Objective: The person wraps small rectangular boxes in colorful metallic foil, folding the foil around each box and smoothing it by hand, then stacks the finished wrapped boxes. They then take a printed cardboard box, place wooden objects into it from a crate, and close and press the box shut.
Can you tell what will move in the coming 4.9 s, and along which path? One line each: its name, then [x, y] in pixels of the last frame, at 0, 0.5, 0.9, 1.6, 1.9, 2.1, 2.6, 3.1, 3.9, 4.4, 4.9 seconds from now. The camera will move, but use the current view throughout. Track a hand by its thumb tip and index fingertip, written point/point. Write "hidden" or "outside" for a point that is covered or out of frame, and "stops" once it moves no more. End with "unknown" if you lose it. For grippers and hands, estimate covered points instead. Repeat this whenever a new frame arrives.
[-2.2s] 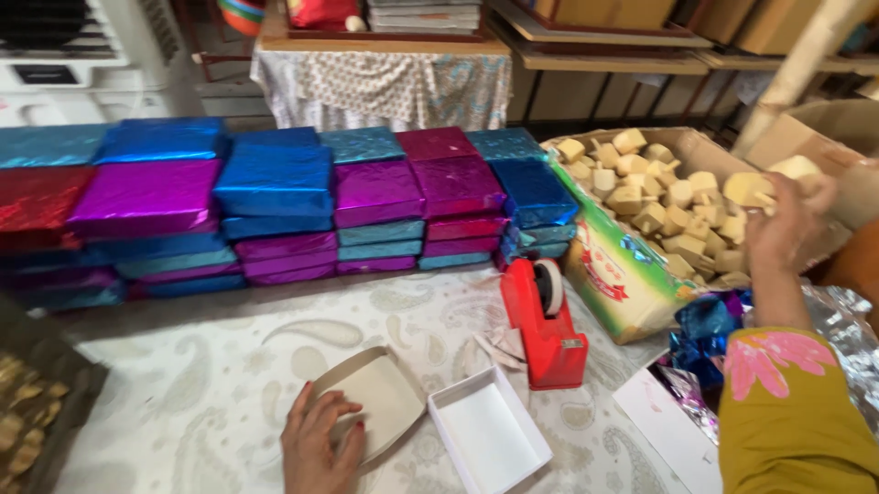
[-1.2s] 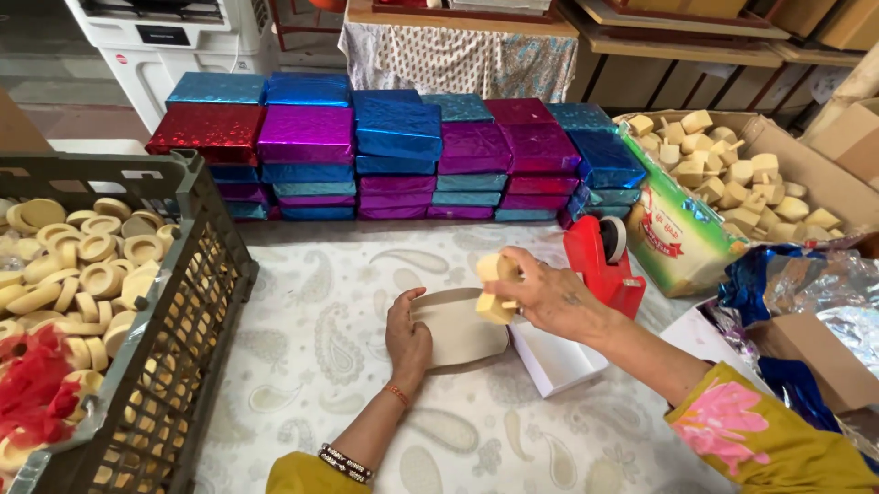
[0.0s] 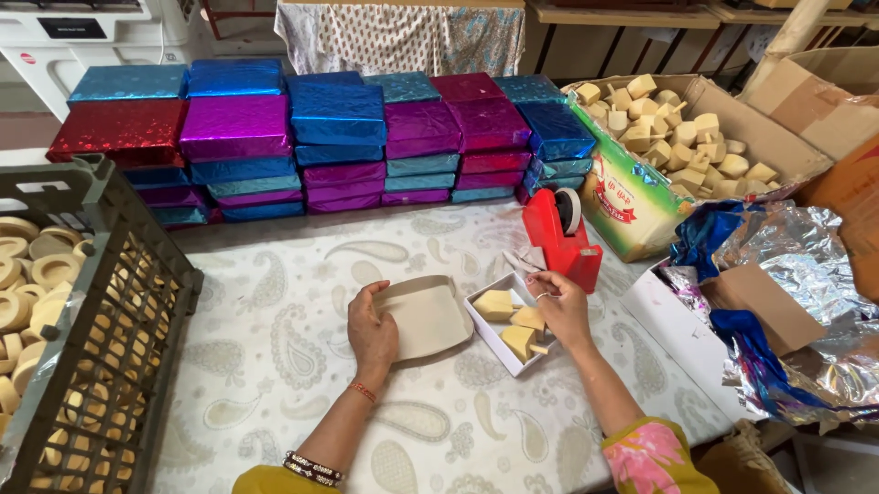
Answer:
cream floral printed box lid: [422, 318] [418, 317] [412, 318] [484, 322] [491, 335] [514, 315] [531, 262] [530, 263] [463, 328] [469, 329] [473, 328]
white cardboard box base: [514, 324] [514, 324] [513, 325] [501, 367] [509, 379] [516, 376] [504, 360] [482, 343] [462, 360] [465, 362] [476, 365]
handful of wooden spinning tops: [512, 322] [512, 322] [512, 322] [512, 322] [512, 322] [512, 322] [512, 322] [488, 345] hidden hidden hidden
left hand: [382, 319]/[385, 285] [373, 317]/[367, 283] [366, 324]/[371, 295] [457, 349]/[465, 333] [476, 372]/[492, 344] [479, 362]/[476, 322] [469, 362]/[459, 342] [480, 374]/[458, 349] [419, 309]/[419, 287] [437, 329]/[435, 294] [462, 369]/[448, 302]
right hand: [530, 285]/[529, 279] [542, 283]/[536, 281] [540, 291]/[529, 288] [521, 311]/[512, 290] [522, 327]/[507, 299] [542, 300]/[539, 280] [569, 274]/[564, 275] [569, 274]/[564, 276] [492, 360]/[495, 330] [482, 376]/[480, 337] [491, 362]/[492, 330]

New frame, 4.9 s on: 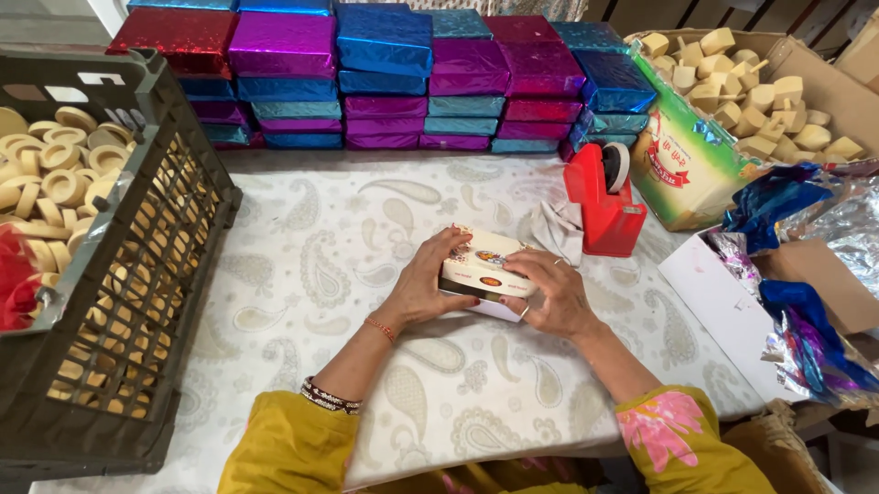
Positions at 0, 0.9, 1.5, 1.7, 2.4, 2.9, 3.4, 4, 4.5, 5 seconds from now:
left hand: [474, 305]/[467, 237] [477, 310]/[467, 235] [466, 286]/[466, 260] [471, 295]/[467, 261] [463, 299]/[471, 256] [465, 277]/[470, 254] [466, 275]/[456, 227] [479, 306]/[466, 234] [482, 309]/[469, 238] [476, 292]/[464, 232]
right hand: [503, 299]/[508, 268] [535, 253]/[535, 238] [531, 265]/[534, 250] [530, 266]/[532, 249] [510, 304]/[513, 251] [514, 304]/[519, 243] [548, 255]/[550, 227] [535, 265]/[534, 233] stops

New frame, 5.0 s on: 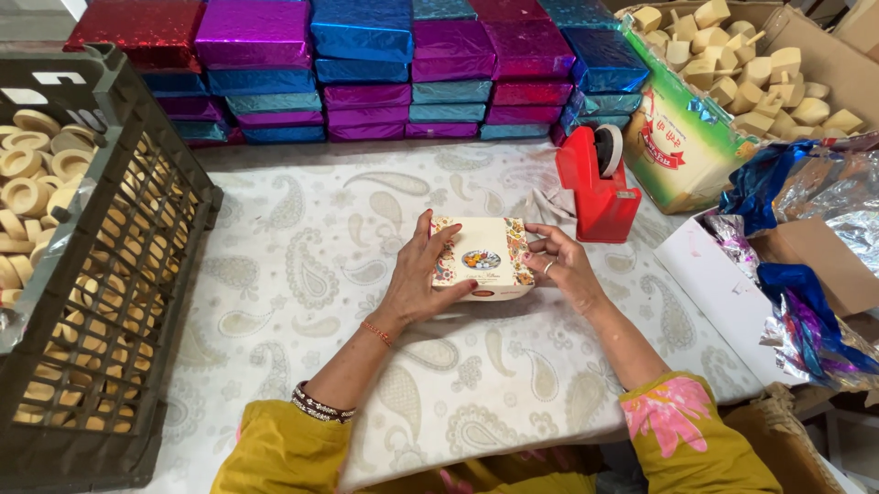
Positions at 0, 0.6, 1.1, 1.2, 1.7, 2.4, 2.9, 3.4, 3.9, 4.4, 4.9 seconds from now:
cream floral printed box lid: [481, 257] [467, 252] [476, 255] [475, 255] [471, 254] [473, 255] [472, 277] [476, 279] stops
left hand: [471, 286]/[456, 225] [458, 270]/[442, 219] [467, 278]/[453, 226] [466, 274]/[449, 222] [447, 254]/[424, 213] [448, 253]/[417, 215] [444, 249]/[423, 211] [448, 251]/[435, 223] [446, 250]/[437, 225] [435, 240]/[438, 232] [450, 257]/[443, 234]
right hand: [528, 257]/[524, 229] [518, 268]/[513, 234] [529, 263]/[525, 237] [529, 263]/[526, 238] [525, 259]/[517, 242] [522, 256]/[515, 240] [518, 262]/[509, 243] [518, 259]/[512, 247] [527, 252]/[524, 245] [519, 257]/[517, 247] [526, 251]/[523, 263]

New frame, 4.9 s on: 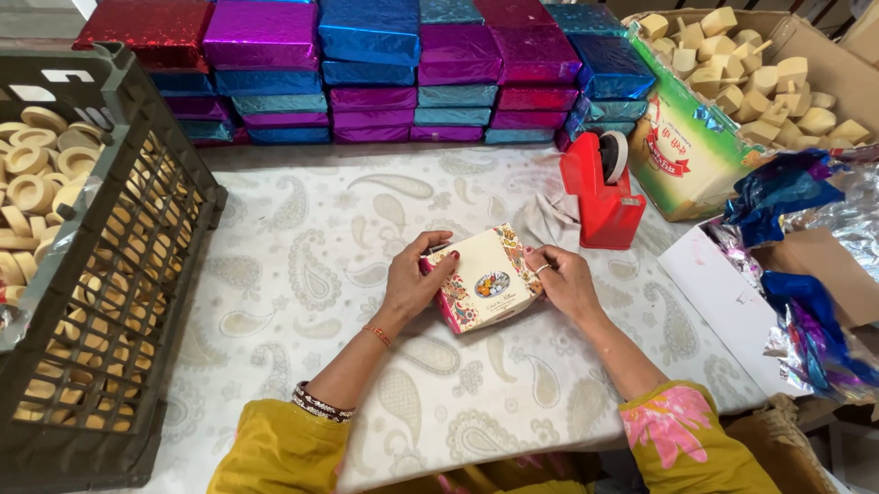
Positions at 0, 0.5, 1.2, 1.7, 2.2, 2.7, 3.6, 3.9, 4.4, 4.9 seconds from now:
cream floral printed box lid: [483, 280] [485, 278] [472, 275] [468, 278] [476, 290] [480, 298] [479, 293] [479, 291] [488, 304] [490, 306]
left hand: [454, 258]/[447, 235] [451, 252]/[448, 239] [427, 238]/[433, 233] [427, 234]/[432, 237] [436, 243]/[435, 249] [456, 274]/[453, 256] [446, 250]/[449, 248] [444, 249]/[447, 246] [456, 261]/[458, 256] [465, 274]/[453, 273]
right hand: [529, 254]/[526, 265] [531, 252]/[527, 257] [526, 264]/[513, 249] [514, 272]/[509, 240] [510, 276]/[508, 243] [510, 273]/[509, 245] [517, 269]/[514, 249] [513, 275]/[512, 239] [514, 271]/[510, 253] [523, 260]/[521, 260]

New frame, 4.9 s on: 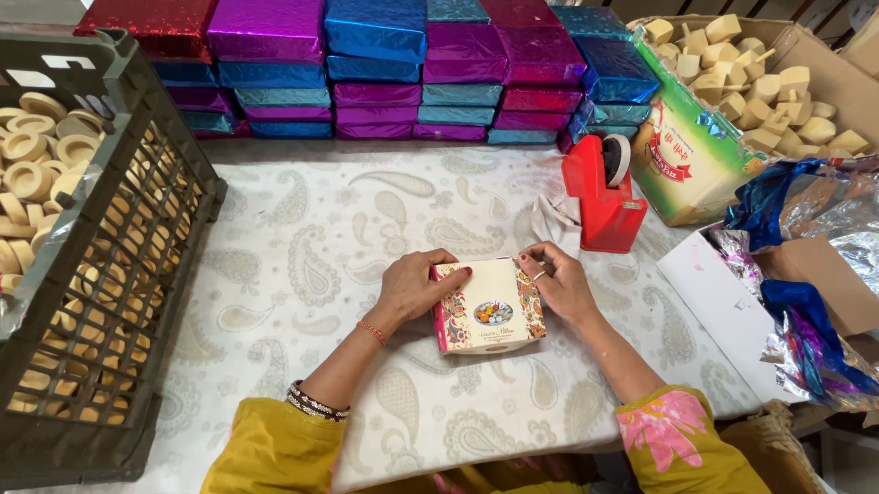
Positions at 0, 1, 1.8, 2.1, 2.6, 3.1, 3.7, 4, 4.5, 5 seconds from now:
cream floral printed box lid: [489, 306] [491, 303] [489, 302] [489, 304] [488, 303] [489, 302] [488, 305] [488, 307] [487, 288] [482, 297]
left hand: [465, 273]/[453, 273] [459, 257]/[451, 273] [457, 256]/[454, 268] [456, 269]/[458, 267] [453, 261]/[453, 266] [453, 257]/[450, 278] [461, 281]/[460, 273] [466, 337]/[474, 243] [474, 333]/[484, 264] [475, 342]/[480, 272]

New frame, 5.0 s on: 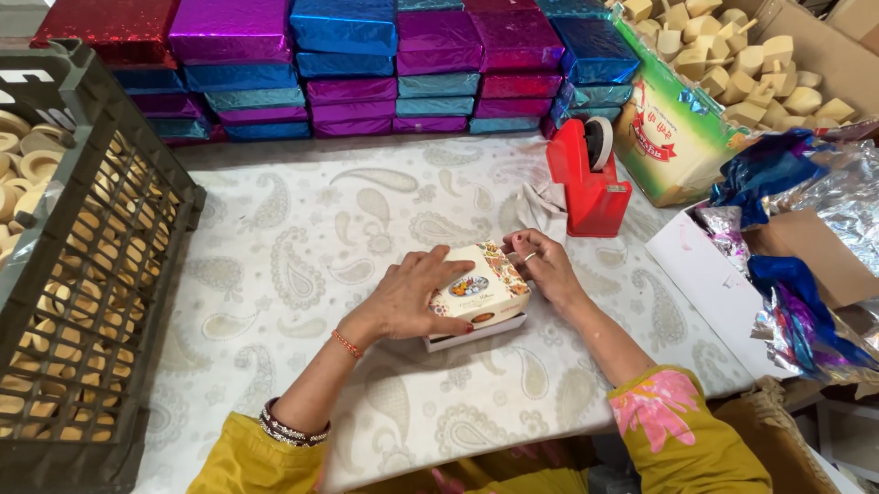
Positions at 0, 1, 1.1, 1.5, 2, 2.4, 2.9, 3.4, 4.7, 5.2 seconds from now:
cream floral printed box lid: [471, 290] [457, 262] [457, 256] [456, 247] stops
white cardboard box base: [475, 328] [468, 299] [466, 290] [465, 284] [470, 282] [471, 283] [468, 278] stops
left hand: [466, 335]/[469, 264] [437, 311]/[457, 250] [437, 303]/[450, 245] [442, 297]/[427, 218] [447, 294]/[434, 233] [446, 293]/[432, 232] [439, 283]/[425, 224] [440, 290]/[429, 229] [428, 296]/[429, 235] [432, 294]/[427, 235]
right hand: [518, 238]/[505, 243] [490, 290]/[485, 238] [486, 299]/[482, 242] [486, 288]/[486, 241] [496, 279]/[492, 242] [504, 285]/[497, 247] [494, 293]/[490, 233] [496, 285]/[488, 237] [500, 276]/[493, 236] [492, 275]/[489, 238]

